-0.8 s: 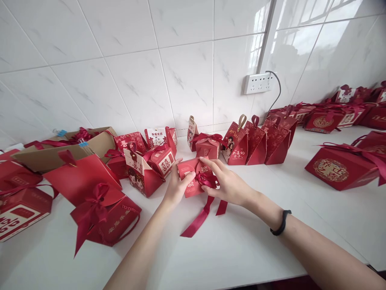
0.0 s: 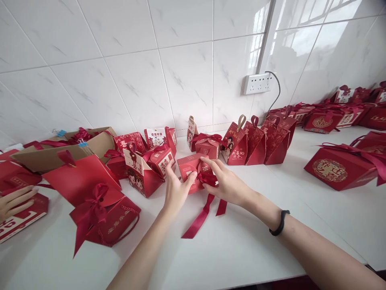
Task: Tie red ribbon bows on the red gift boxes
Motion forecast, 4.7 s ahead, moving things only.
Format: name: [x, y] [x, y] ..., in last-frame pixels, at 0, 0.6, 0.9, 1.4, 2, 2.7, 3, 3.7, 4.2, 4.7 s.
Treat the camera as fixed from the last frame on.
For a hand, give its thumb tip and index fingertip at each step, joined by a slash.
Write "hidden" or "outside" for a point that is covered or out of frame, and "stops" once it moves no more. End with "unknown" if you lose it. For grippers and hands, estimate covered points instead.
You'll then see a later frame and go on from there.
red square gift box: [193, 172] [190, 169] [192, 168] [194, 166] [197, 170] [200, 179] [211, 189] [201, 178] stops
red satin ribbon: [206, 181] [203, 184] [201, 181] [198, 178] [199, 169] [199, 169] [200, 168] stops
left hand: [193, 171]/[177, 162] [195, 179]/[184, 173] [191, 178]/[188, 175] [193, 177]/[192, 179] [185, 171]/[182, 175] [182, 170]/[179, 173] [185, 168]/[182, 170] [156, 172]/[156, 149] [162, 178]/[156, 173] [158, 177]/[149, 180]
right hand: [206, 184]/[200, 159] [204, 187]/[196, 160] [205, 179]/[200, 160] [207, 174]/[209, 177] [213, 168]/[215, 171] [216, 161]/[216, 163] [218, 159]/[214, 161] [216, 163]/[211, 165] stops

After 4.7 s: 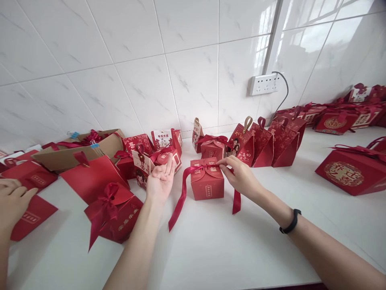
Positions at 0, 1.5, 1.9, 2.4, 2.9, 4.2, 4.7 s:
left hand: [166, 177]/[157, 180] [159, 168]/[155, 175] [159, 168]/[162, 169] [159, 170]/[154, 176] [163, 173]/[151, 181] [34, 193]/outside [192, 166]/[196, 163]
right hand: [222, 165]/[217, 167] [222, 166]/[216, 168] [222, 166]/[216, 167] [222, 166]/[216, 167] [222, 166]/[216, 167] [218, 172]/[216, 172] [217, 168]/[215, 170]

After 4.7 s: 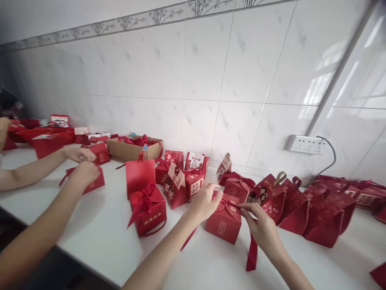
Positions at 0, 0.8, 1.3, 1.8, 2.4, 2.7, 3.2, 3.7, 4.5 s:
red square gift box: [224, 218] [224, 218] [243, 231] [241, 237] [241, 239] [241, 239] [241, 239] [241, 239] [244, 240]
red satin ribbon: [227, 204] [228, 209] [246, 217] [242, 221] [243, 223] [241, 224] [240, 222] [242, 223] [238, 224]
left hand: [221, 194]/[224, 193] [220, 207]/[206, 209] [236, 219]/[222, 223] [232, 222]/[218, 227] [228, 224]/[216, 227] [227, 224]/[215, 227] [228, 225]/[217, 230] [228, 225]/[216, 229] [231, 227]/[220, 234]
right hand: [242, 207]/[238, 208] [249, 209]/[246, 214] [256, 215]/[258, 224] [242, 218]/[245, 215] [267, 223]/[270, 231] [263, 236]/[271, 242] [264, 216]/[268, 221] [264, 224]/[266, 225] [242, 210]/[245, 219]

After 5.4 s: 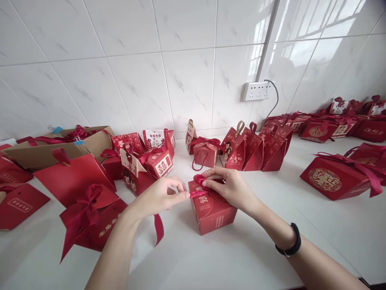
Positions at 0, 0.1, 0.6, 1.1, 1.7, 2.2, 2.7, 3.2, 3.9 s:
red square gift box: [213, 207] [213, 209] [208, 217] [209, 217] [210, 217] [209, 217] [208, 215] stops
left hand: [191, 198]/[182, 203] [191, 204]/[182, 206] [194, 173]/[195, 176] [198, 185]/[201, 186] [201, 182]/[204, 197] [196, 180]/[206, 189] [192, 177]/[198, 193] [187, 186]/[188, 205] [192, 185]/[185, 193]
right hand: [202, 182]/[200, 179] [203, 182]/[199, 181] [200, 191]/[194, 195] [207, 184]/[206, 187] [206, 184]/[208, 185] [212, 189]/[207, 188] [208, 182]/[204, 186] [215, 180]/[217, 191] [209, 185]/[216, 195]

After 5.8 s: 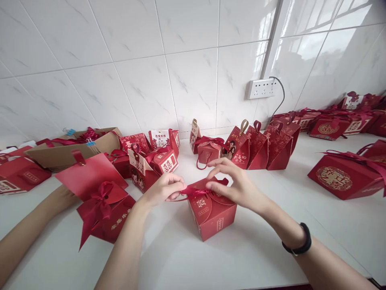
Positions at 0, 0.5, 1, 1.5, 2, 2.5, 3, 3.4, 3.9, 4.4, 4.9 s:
red square gift box: [212, 210] [211, 211] [212, 212] [211, 213] [211, 216] [194, 226] [194, 226] [202, 212] [210, 209] stops
red satin ribbon: [200, 191] [199, 191] [198, 191] [198, 193] [196, 194] [191, 205] [191, 205] [192, 195] [199, 189] [202, 184] [196, 193]
left hand: [187, 187]/[176, 194] [189, 188]/[181, 195] [192, 206]/[182, 212] [198, 215]/[189, 219] [195, 214]/[188, 219] [142, 238]/[218, 185] [147, 204]/[196, 162] [182, 169]/[181, 177] [197, 189]/[193, 197] [204, 191]/[199, 196] [195, 176]/[193, 182]
right hand: [208, 183]/[210, 180] [205, 189]/[205, 195] [210, 188]/[210, 194] [205, 188]/[210, 195] [205, 192]/[212, 197] unknown

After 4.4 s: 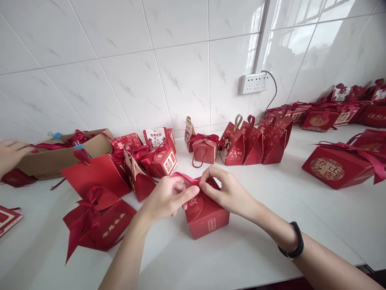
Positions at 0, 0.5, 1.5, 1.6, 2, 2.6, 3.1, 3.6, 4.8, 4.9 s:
red satin ribbon: [196, 184] [190, 194] [200, 190] [199, 192] [199, 192] [198, 192] [199, 195] [200, 192] [196, 191] [196, 194]
left hand: [199, 191]/[194, 196] [190, 176]/[187, 182] [182, 178]/[174, 189] [180, 181]/[172, 190] [186, 199]/[173, 205] [183, 204]/[169, 207] [181, 202]/[165, 205] [183, 203]/[176, 212] [150, 163]/[145, 173] [161, 167]/[159, 175]
right hand: [202, 183]/[203, 188] [199, 190]/[195, 193] [216, 168]/[234, 183] [215, 180]/[236, 191] [211, 189]/[232, 199] [217, 188]/[232, 197] [220, 190]/[239, 197] [209, 173]/[218, 182] [274, 136]/[287, 144] [268, 138]/[276, 142]

